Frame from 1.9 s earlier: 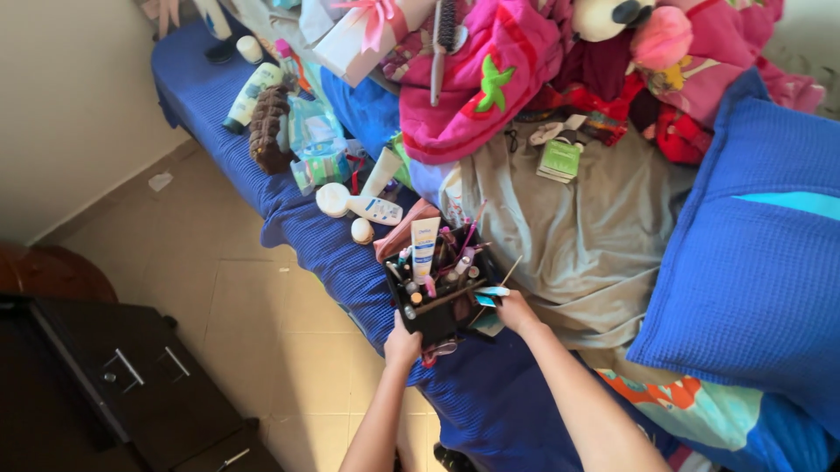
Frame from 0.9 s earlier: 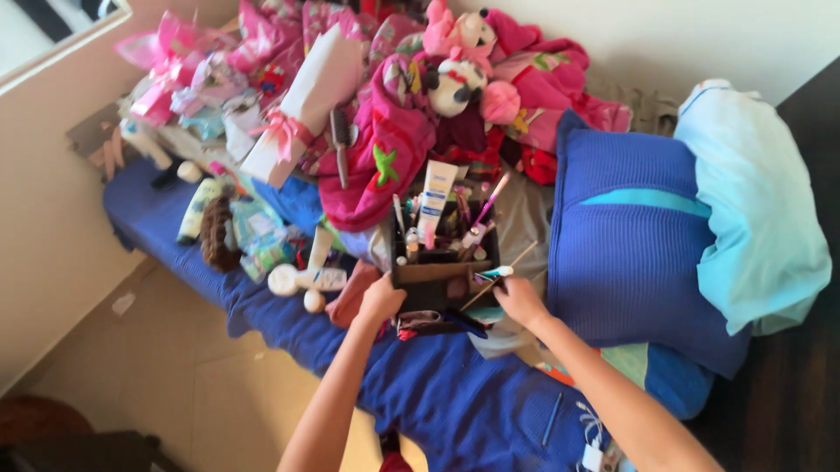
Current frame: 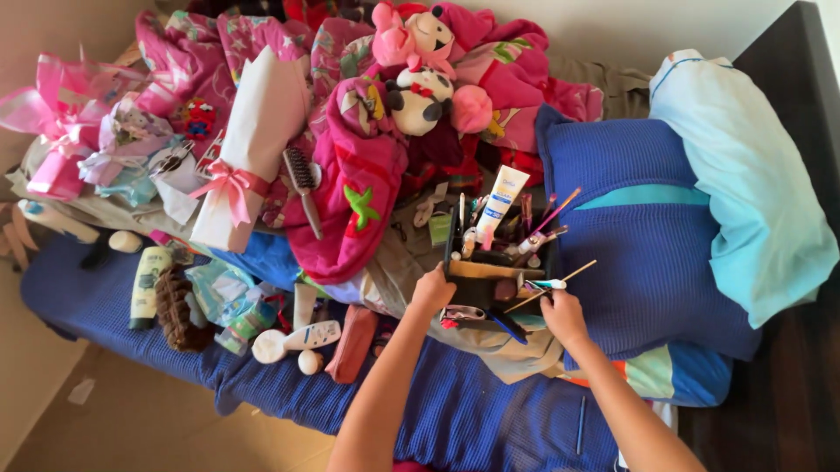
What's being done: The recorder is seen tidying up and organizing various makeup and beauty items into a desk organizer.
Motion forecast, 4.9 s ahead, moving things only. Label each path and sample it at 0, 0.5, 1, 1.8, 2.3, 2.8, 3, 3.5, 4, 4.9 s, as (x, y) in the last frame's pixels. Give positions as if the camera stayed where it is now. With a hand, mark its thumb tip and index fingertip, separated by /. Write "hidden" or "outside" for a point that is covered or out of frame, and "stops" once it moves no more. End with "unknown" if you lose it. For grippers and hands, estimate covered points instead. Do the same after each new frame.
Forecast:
black makeup organizer: (500, 262) (523, 257) (523, 262) (506, 248) stops
small green box: (440, 228) (440, 228) (446, 226) (426, 242) stops
round brown compact: (505, 290) (505, 290) (505, 290) (505, 290) (505, 290) (505, 290) (488, 277) (446, 244) (417, 248) (377, 253)
teal tube with white cap: (547, 285) (547, 285) (547, 285) (547, 285) (547, 285) (547, 285) (547, 285) (549, 252) (562, 273) (403, 279)
left hand: (450, 283)/(440, 260) (472, 279)/(463, 246) (469, 244)/(447, 223) (431, 259)/(404, 233) (402, 266)/(396, 242) (500, 266)/(506, 252) (522, 272)/(513, 248) (459, 249)/(446, 236) (384, 250)/(373, 242) (409, 287)/(406, 295)
right hand: (542, 295)/(549, 296) (563, 294)/(568, 294) (566, 300)/(568, 295) (559, 306)/(568, 287) unknown

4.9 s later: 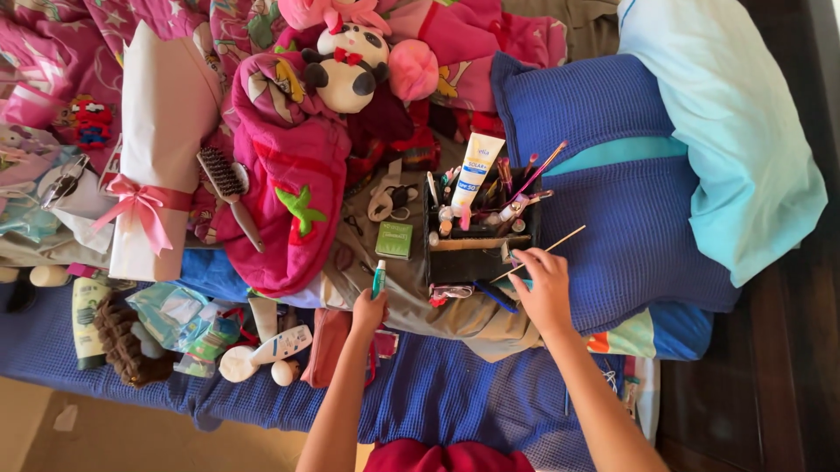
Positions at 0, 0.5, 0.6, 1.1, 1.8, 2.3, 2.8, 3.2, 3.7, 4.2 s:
flat white sachet: (517, 256) (528, 240) (526, 243) (437, 267) (402, 272) (391, 270) (391, 279) stops
long thin wooden stick: (542, 252) (542, 252) (542, 252) (542, 252) (551, 262) (576, 314) (432, 296) (351, 286) (361, 288) (361, 288)
left hand: (385, 288)/(383, 298) (384, 297)/(363, 281) (409, 289)/(398, 265) (427, 277)/(431, 281) (406, 286)/(398, 282) (409, 296)/(409, 285) (413, 348)/(419, 347) (351, 285)/(351, 288) (349, 295)/(345, 284) (461, 298)/(459, 271)
right hand: (513, 274)/(519, 251) (537, 244)/(539, 235) (534, 243)/(536, 234) (474, 286)/(472, 250) (563, 248)/(565, 239) (594, 292)/(580, 287) (502, 316)/(489, 295) (535, 268)/(544, 246) (535, 259)/(535, 250) (546, 251)/(544, 248)

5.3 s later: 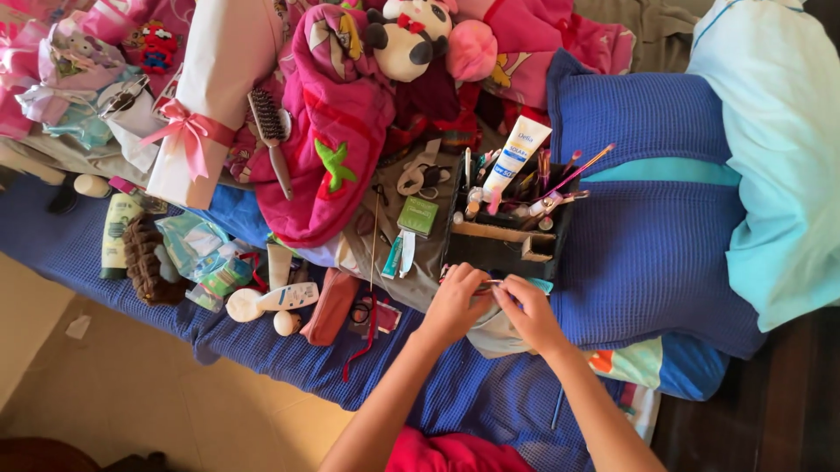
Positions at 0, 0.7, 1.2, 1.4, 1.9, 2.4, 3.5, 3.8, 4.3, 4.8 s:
brown makeup pencil: (488, 282) (387, 216) (385, 232) (384, 239) stops
dark blue tail comb: (511, 286) (511, 286) (510, 281) (509, 284) (545, 331) (378, 237) (339, 201) (302, 188) (310, 207) (317, 226)
small thin makeup tool: hidden hidden hidden hidden hidden hidden hidden hidden (484, 244) (422, 277)
left hand: (490, 294)/(484, 277) (384, 227)/(379, 221) (390, 241)/(385, 228) (426, 272)/(429, 258) (517, 329)/(526, 304) (381, 254)/(370, 259) (339, 225)/(331, 216) (308, 218)/(302, 208) (326, 221)/(316, 200) (405, 262)/(417, 271)
right hand: (495, 289)/(497, 294) (550, 290)/(557, 281) (514, 290)/(526, 286) (508, 298)/(520, 287) (551, 344)/(555, 334) (509, 272)/(510, 252) (520, 260)/(517, 260) (511, 253)/(513, 257) (490, 260)/(491, 257) (436, 298)/(432, 285)

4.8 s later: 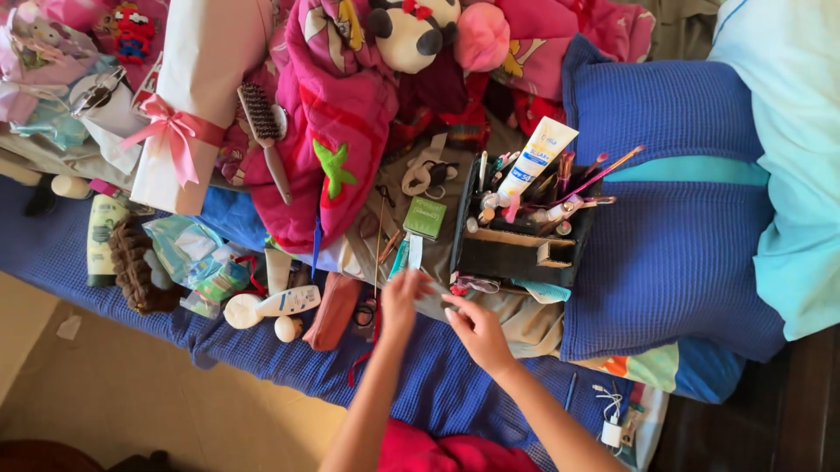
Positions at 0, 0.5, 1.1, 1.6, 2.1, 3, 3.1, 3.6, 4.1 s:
small thin makeup tool: (434, 291) (387, 233) (393, 256) (393, 256) hidden hidden hidden hidden hidden
beige concealer tube: (486, 216) (486, 216) (486, 216) (483, 202) (388, 209) (397, 220) stops
left hand: (413, 270)/(426, 280) (383, 230)/(376, 220) (488, 225)/(481, 205) (483, 211)/(477, 194) (383, 198)/(374, 191) (490, 208)/(492, 183) (492, 214)/(497, 183) (481, 212)/(488, 200) (473, 214)/(471, 194)
right hand: (449, 313)/(445, 299) (544, 315)/(541, 305) (567, 252)/(593, 233) (565, 252)/(580, 231) stops

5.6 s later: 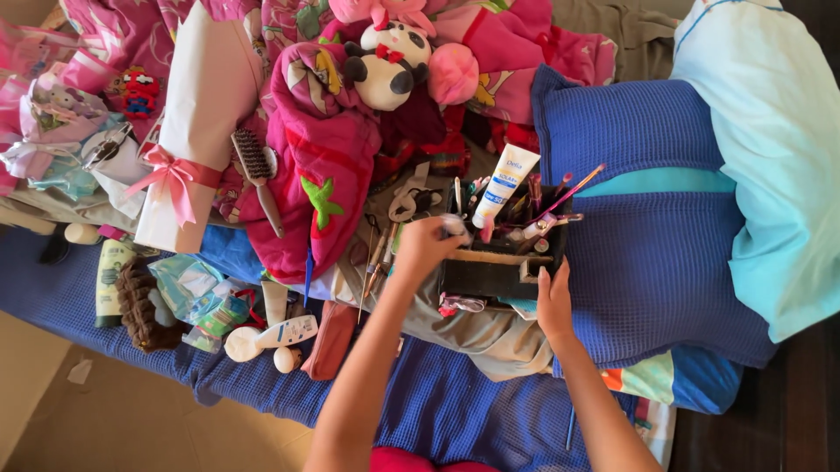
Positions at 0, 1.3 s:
left hand: (465, 241)/(459, 230) (449, 220)/(442, 206)

